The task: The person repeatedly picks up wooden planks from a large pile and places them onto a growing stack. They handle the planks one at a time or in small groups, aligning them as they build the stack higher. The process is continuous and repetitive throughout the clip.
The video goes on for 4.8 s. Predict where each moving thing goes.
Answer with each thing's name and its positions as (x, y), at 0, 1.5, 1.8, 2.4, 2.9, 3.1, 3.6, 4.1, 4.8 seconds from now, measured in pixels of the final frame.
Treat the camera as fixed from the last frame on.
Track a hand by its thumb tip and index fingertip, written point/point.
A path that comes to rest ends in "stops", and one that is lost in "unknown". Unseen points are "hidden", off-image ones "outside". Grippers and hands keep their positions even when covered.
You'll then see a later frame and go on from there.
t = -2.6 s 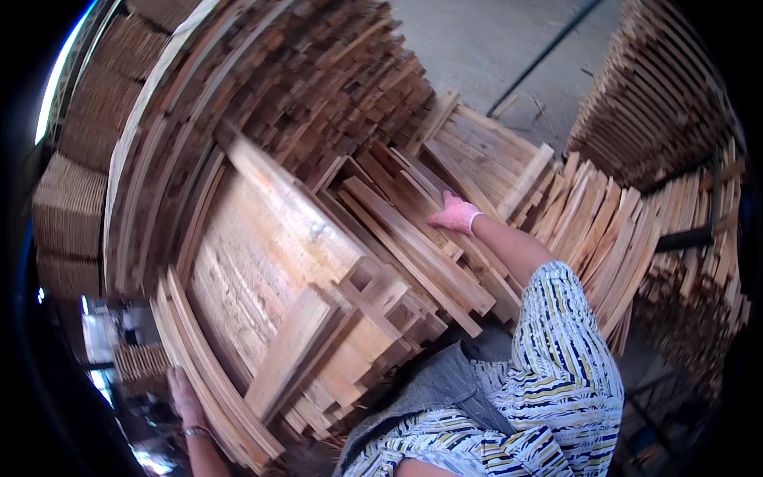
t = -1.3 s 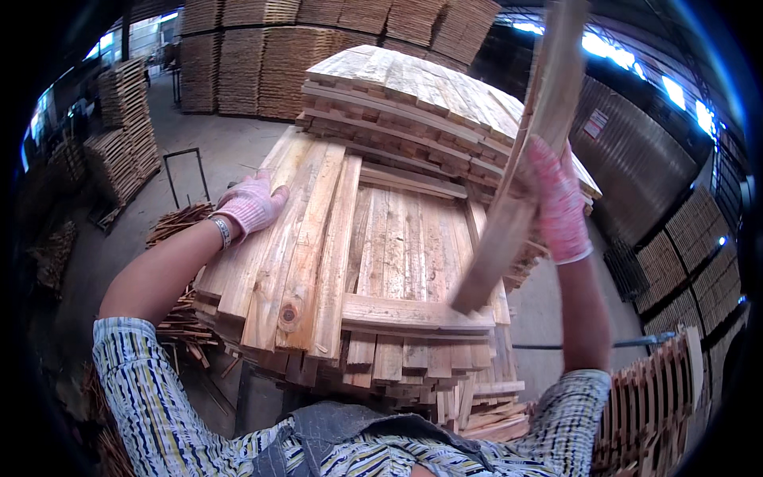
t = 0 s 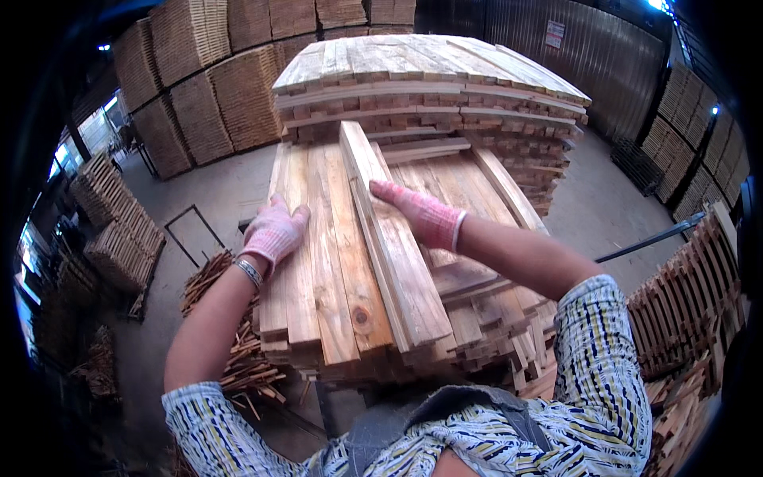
bunch of pale wooden planks: (391, 233) (394, 255) (409, 243) (418, 236) (392, 266) (397, 240) stops
wooden plank with dark knot: hidden hidden hidden hidden hidden hidden (523, 302) (513, 306) (560, 265)
left hand: (302, 208)/(272, 198) (357, 199)/(346, 173) (337, 186)/(326, 166) (272, 238)/(270, 234) (263, 236)/(271, 243) (258, 231)/(255, 233) (267, 201)/(255, 199) (270, 196)/(256, 193) (253, 233)/(252, 217)
right hand: (372, 186)/(373, 203) (380, 217)/(387, 187) (397, 218)/(390, 198) (399, 196)/(404, 176) (373, 215)/(392, 199) (429, 184)/(417, 181) (528, 301)/(539, 299) (510, 296)/(521, 298) (558, 262)/(550, 262)

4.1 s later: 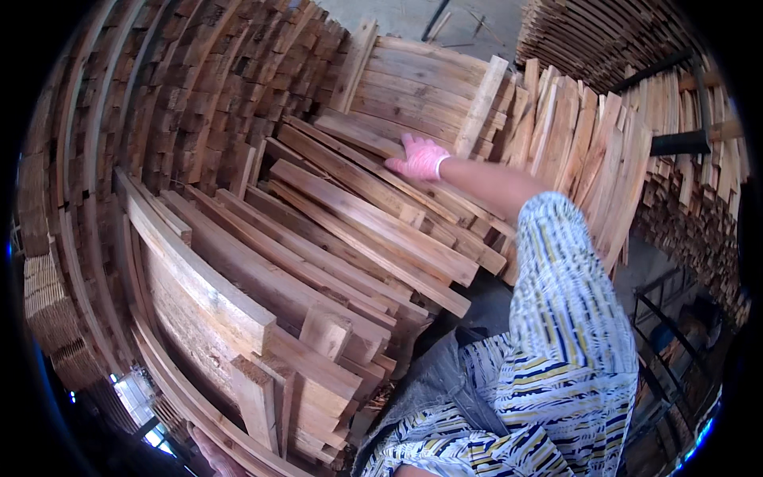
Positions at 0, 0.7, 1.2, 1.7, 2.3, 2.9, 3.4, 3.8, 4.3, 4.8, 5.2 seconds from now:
wooden plank with dark knot: (405, 163) (373, 134) (196, 350) (215, 407) (235, 356) (221, 411) (221, 411) (221, 411) (221, 411) (221, 411) hidden
pair of pinkish and pale planks: (372, 229) (372, 229) (372, 229) (372, 229) (372, 229) (372, 229) (373, 235) (381, 208) (213, 373) (187, 393) (232, 389)
left hand: (193, 430)/(190, 419) (218, 424)/(206, 416) (202, 409)/(196, 405) (201, 405)/(192, 399) (201, 408)/(191, 399) (195, 417)/(188, 406) (196, 425)/(189, 413) (204, 428)/(195, 416) (206, 410)/(196, 402) stops
right hand: (388, 162)/(407, 133) (361, 138)/(365, 119) (181, 344)/(155, 281) (203, 399)/(180, 362) (218, 324)/(204, 315) (345, 207)/(355, 154) (351, 247)/(349, 195) (343, 187)/(346, 122) (161, 361)/(153, 287) (136, 369)/(123, 330) (165, 376)/(165, 347)

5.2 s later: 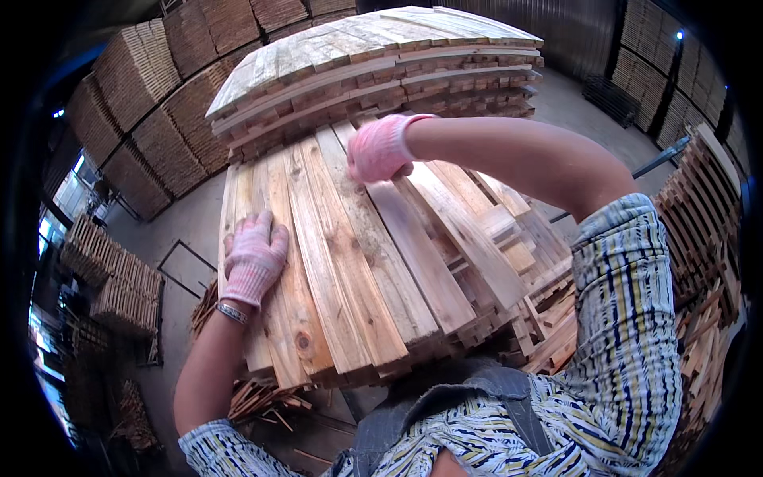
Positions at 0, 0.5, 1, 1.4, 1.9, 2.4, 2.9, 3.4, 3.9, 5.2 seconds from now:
pair of pinkish and pale planks: (420, 227) (416, 233) (402, 219) stops
pair of yellowish wooden planks: hidden hidden (500, 268) (501, 268) (502, 267) (502, 266) (545, 218) (484, 198) (486, 227) (437, 203)
left hand: (282, 228)/(267, 215) (269, 228)/(259, 214) (237, 231)/(230, 217) (230, 235)/(221, 224) (221, 238)/(214, 228) (225, 239)/(215, 230) (244, 242)/(234, 230) (274, 224)/(261, 216) (275, 229)/(261, 216) (230, 232)/(223, 221)
right hand: (361, 167)/(376, 165) (388, 169)/(395, 167) (499, 251)/(513, 245) (494, 266)/(508, 255) (499, 269)/(508, 257) (496, 273)/(508, 252) (545, 218)/(536, 208) (453, 168)/(459, 136) (441, 203)/(439, 157) (483, 266)/(499, 254)

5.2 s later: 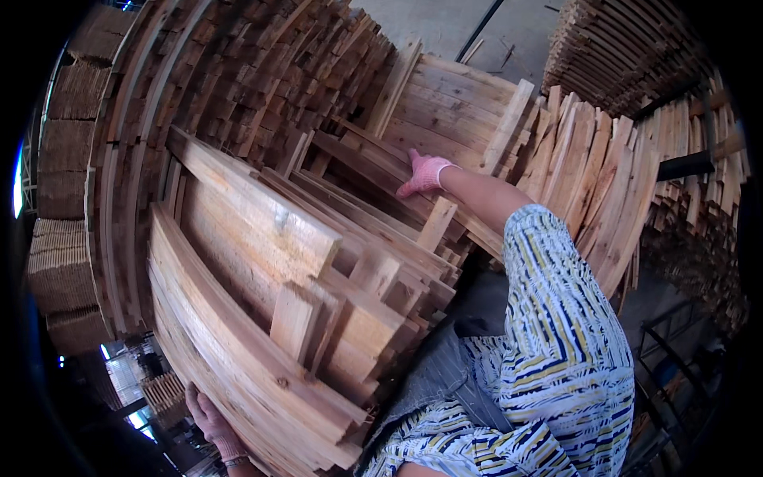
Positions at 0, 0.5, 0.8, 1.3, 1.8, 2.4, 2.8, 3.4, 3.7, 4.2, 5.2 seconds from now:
bunch of knotty wooden planks: (423, 185) (424, 185) (427, 174) (420, 88) hidden (57, 212) (126, 191) (227, 248) (252, 252) (262, 227) (228, 391)
left hand: (197, 394)/(189, 382) (198, 403)/(192, 392) (200, 401)/(194, 390) (206, 392)/(195, 383) (207, 381)/(198, 374) (209, 378)/(200, 371) (213, 383)/(200, 375) (209, 376)/(197, 367) (208, 374)/(196, 364) (210, 378)/(197, 368) (208, 384)/(197, 374)
right hand: (404, 189)/(419, 148) (411, 192)/(419, 162) (418, 185)/(424, 159) (418, 92)/(417, 63) unknown

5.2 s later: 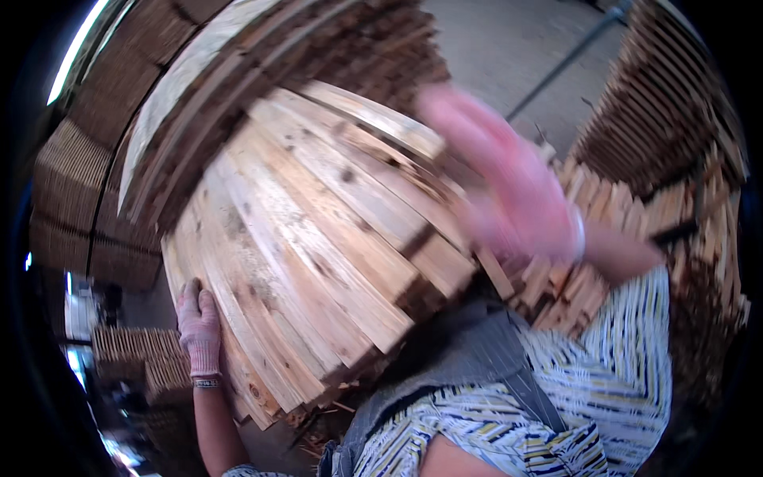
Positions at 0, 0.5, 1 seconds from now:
left hand: (201, 305)/(192, 294) (209, 298)/(198, 285) (213, 295)/(201, 283)
right hand: (415, 215)/(397, 124) (330, 196)/(323, 159) (276, 144)/(279, 122)

